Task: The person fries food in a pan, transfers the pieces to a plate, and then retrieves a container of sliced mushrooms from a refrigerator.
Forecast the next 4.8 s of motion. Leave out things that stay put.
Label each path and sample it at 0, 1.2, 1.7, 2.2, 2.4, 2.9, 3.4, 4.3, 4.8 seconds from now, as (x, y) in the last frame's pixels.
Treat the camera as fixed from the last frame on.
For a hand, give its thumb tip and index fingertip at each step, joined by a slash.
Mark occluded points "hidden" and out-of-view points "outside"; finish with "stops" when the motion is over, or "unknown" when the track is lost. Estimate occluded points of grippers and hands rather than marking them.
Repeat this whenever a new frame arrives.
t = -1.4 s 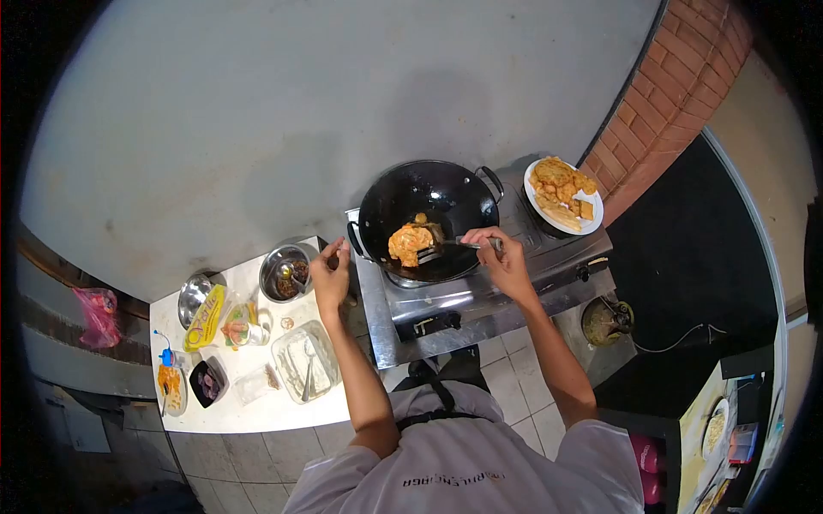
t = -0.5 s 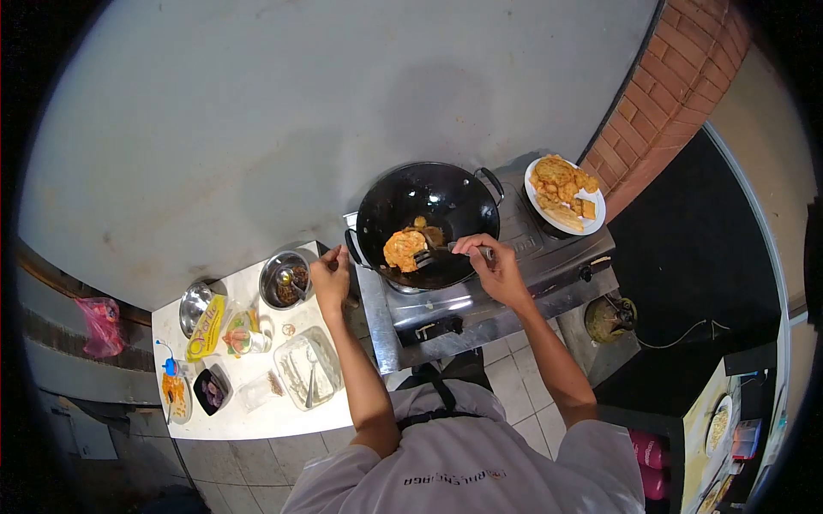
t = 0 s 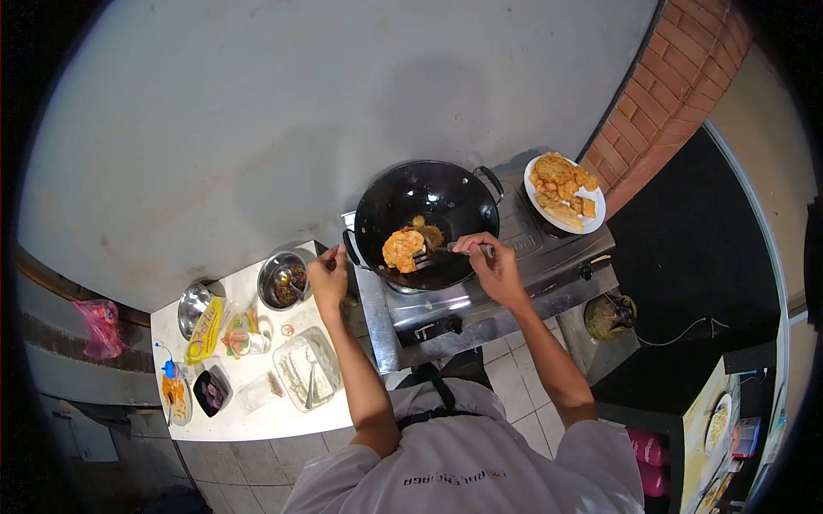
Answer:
metal slotted spatula: (445, 251) (624, 219) (636, 198) (637, 175) (644, 169) (633, 161) (505, 191) (462, 202) (470, 205)
golden fried fritter: (403, 249) (579, 197) (602, 191) (590, 181) stops
black wok: (426, 224) (454, 213) (503, 192) (520, 186) (524, 185) (482, 202) (449, 215) stops
left hand: (344, 246)/(338, 248) (395, 205)/(389, 198) (449, 187)/(438, 178) (454, 197)/(436, 189) (456, 195)/(440, 186) (394, 237)/(380, 232) (358, 258)/(341, 259) stops
right hand: (471, 246)/(464, 249) (666, 219)/(658, 220) (661, 188)/(655, 191) (653, 167)/(648, 170) (660, 163)/(654, 168) (672, 170)/(666, 170) (509, 169)/(511, 174) (464, 173)/(465, 179) (473, 176)/(473, 180)

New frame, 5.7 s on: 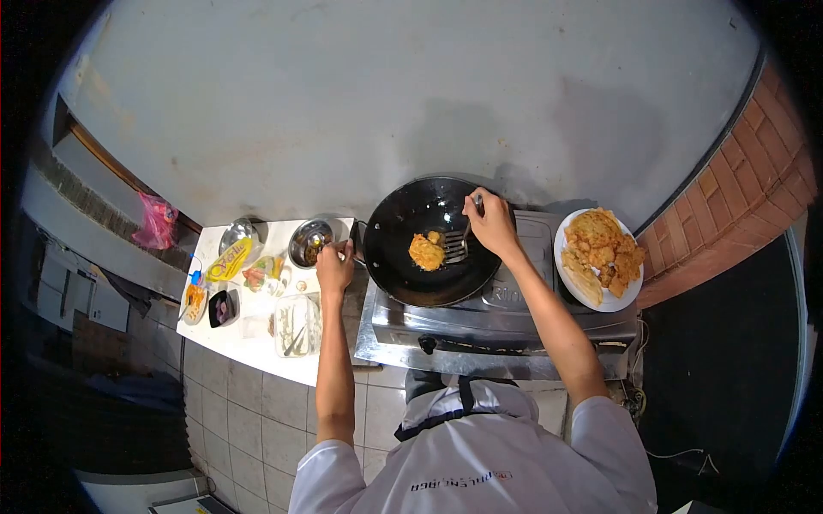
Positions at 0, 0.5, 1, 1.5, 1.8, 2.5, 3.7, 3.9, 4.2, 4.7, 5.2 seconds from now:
metal slotted spatula: (463, 236) (448, 235) (439, 249) (447, 266) (448, 268) stops
golden fried fritter with small nub: (426, 252) (418, 250) (411, 259) (412, 264) stops
left hand: (352, 242)/(346, 244) (351, 240)/(346, 242) (347, 242)/(342, 242) (349, 244)/(342, 242) (348, 244)/(341, 243) (339, 260)/(333, 258) (431, 349)/(421, 353) (432, 349)/(419, 354) (430, 351)/(418, 354) (428, 351)/(418, 348) (425, 349)/(412, 354)
right hand: (467, 199)/(472, 204) (464, 208)/(462, 216) (460, 246)/(456, 248) (472, 276)/(467, 275) (475, 279)/(470, 278) (485, 284)/(479, 286) (481, 282)/(476, 281) stops

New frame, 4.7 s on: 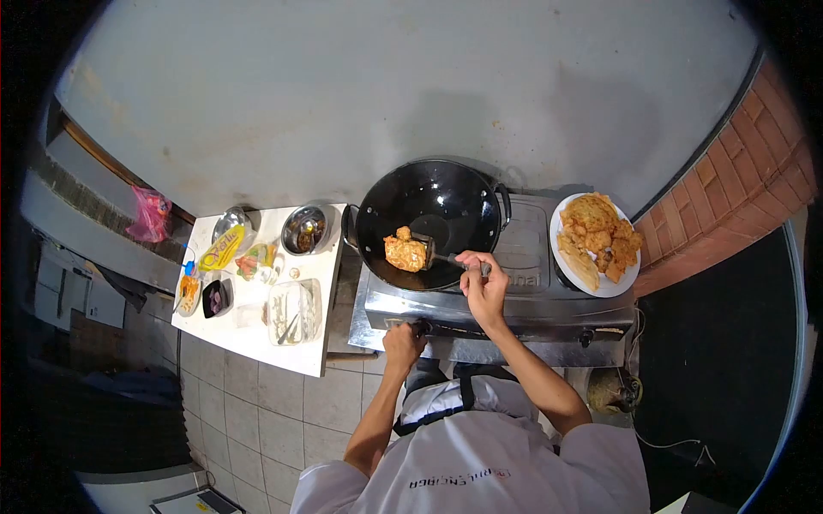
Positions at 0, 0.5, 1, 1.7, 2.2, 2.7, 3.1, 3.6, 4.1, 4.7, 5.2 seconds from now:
metal slotted spatula: (442, 257) (442, 257) (445, 261) (461, 255) (465, 262) (461, 263) (466, 261) (576, 262) (665, 286) (662, 275) (667, 262)
golden fried fritter with small nub: (405, 252) (402, 254) (403, 256) (415, 246) (419, 256) (414, 257) (417, 253) (501, 234) (615, 255) (611, 259) (607, 262)
left hand: (422, 337)/(412, 334) (419, 334)/(406, 340) (398, 327)/(394, 338) (352, 282)/(358, 299) (335, 219)/(330, 218) (340, 217)/(335, 216) (342, 217)/(337, 217) (362, 198)/(354, 198) (397, 198)/(397, 194) (386, 199)/(383, 195) (383, 200)/(380, 198)
right hand: (473, 265)/(467, 262) (476, 260)/(469, 263) (482, 263)/(474, 266) (500, 256)/(492, 259) (498, 263)/(492, 266) (497, 266)/(489, 270) (505, 261)/(498, 265) (620, 272)/(610, 272) (697, 300)/(686, 299) (690, 278)/(681, 279) (694, 269)/(686, 268)

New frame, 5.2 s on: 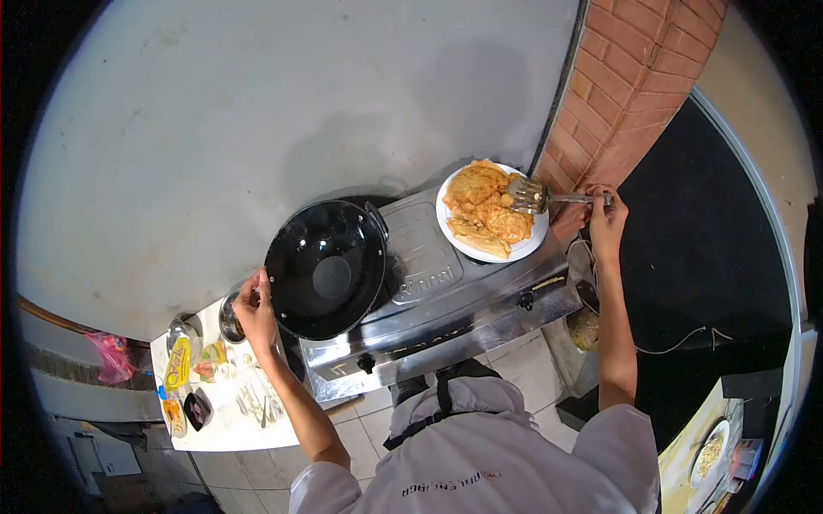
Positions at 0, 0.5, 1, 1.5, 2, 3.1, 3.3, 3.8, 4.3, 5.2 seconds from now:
metal slotted spatula: (561, 198) (570, 192) (502, 189) (356, 277) (367, 288) (367, 287) (365, 286) (358, 286) stops
left hand: (263, 274)/(263, 271) (255, 282)/(256, 279) (250, 301)/(244, 299) stops
right hand: (597, 189)/(589, 192) (612, 186)/(603, 192) (569, 190)/(558, 194) (388, 286)/(378, 282) (394, 305)/(384, 305) (399, 307)/(396, 297) (399, 307)/(397, 295) (397, 290)/(398, 281) (377, 218)/(386, 216) (379, 215)/(392, 216)

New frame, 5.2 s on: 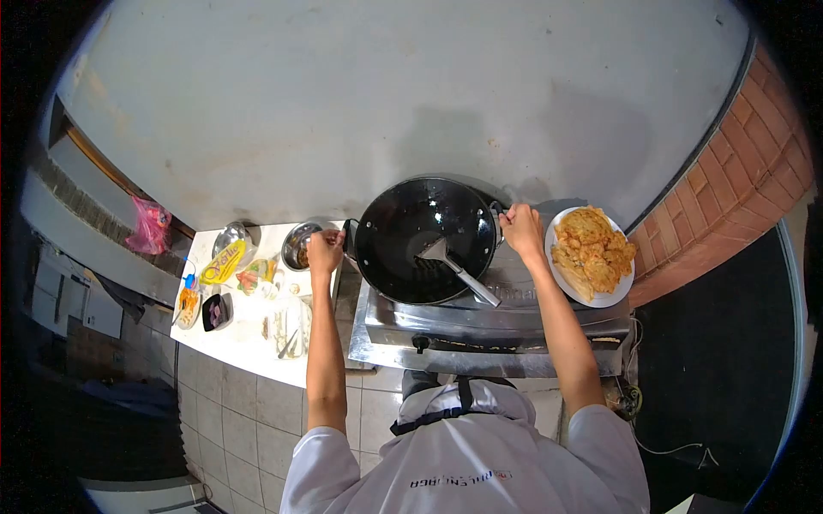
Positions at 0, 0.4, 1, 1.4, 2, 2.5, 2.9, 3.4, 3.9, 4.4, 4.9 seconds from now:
clear rectangular batter container with spoon: (289, 329) (289, 329) (289, 329) (289, 329) (289, 329) (295, 327) (291, 321) (276, 320) (276, 323) (298, 343) (292, 336)
left hand: (343, 231)/(336, 233) (328, 239)/(323, 242) (277, 292)/(285, 285) (261, 340)/(265, 337) (280, 347)/(276, 346) (283, 348)/(280, 347) (279, 346)/(276, 346) (261, 348)/(259, 347) (264, 355)/(260, 337) (281, 365)/(285, 357) (273, 369)/(273, 364)
right hand: (502, 215)/(512, 221) (508, 202)/(515, 208) (331, 274)/(330, 275) (315, 341)/(318, 343) (314, 354)/(318, 355) (315, 359)/(319, 359) (312, 353)/(317, 354) (302, 342)/(305, 345) (304, 342)/(305, 345) (321, 360)/(322, 361) (310, 357)/(317, 359)

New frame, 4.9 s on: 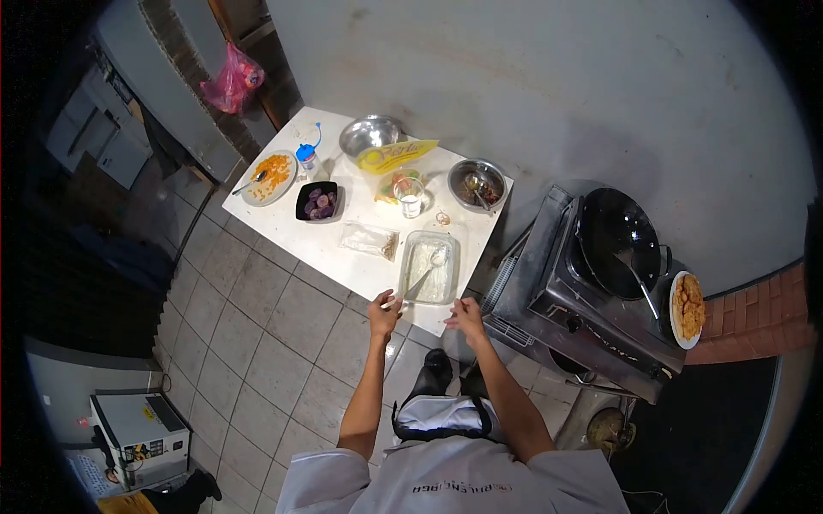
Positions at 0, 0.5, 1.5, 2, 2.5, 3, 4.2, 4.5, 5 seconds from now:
left hand: (400, 297)/(393, 290) (538, 328)/(533, 293) outside outside outside outside outside outside outside
right hand: (454, 299)/(455, 303) (543, 317)/(524, 302) outside outside outside outside outside outside outside

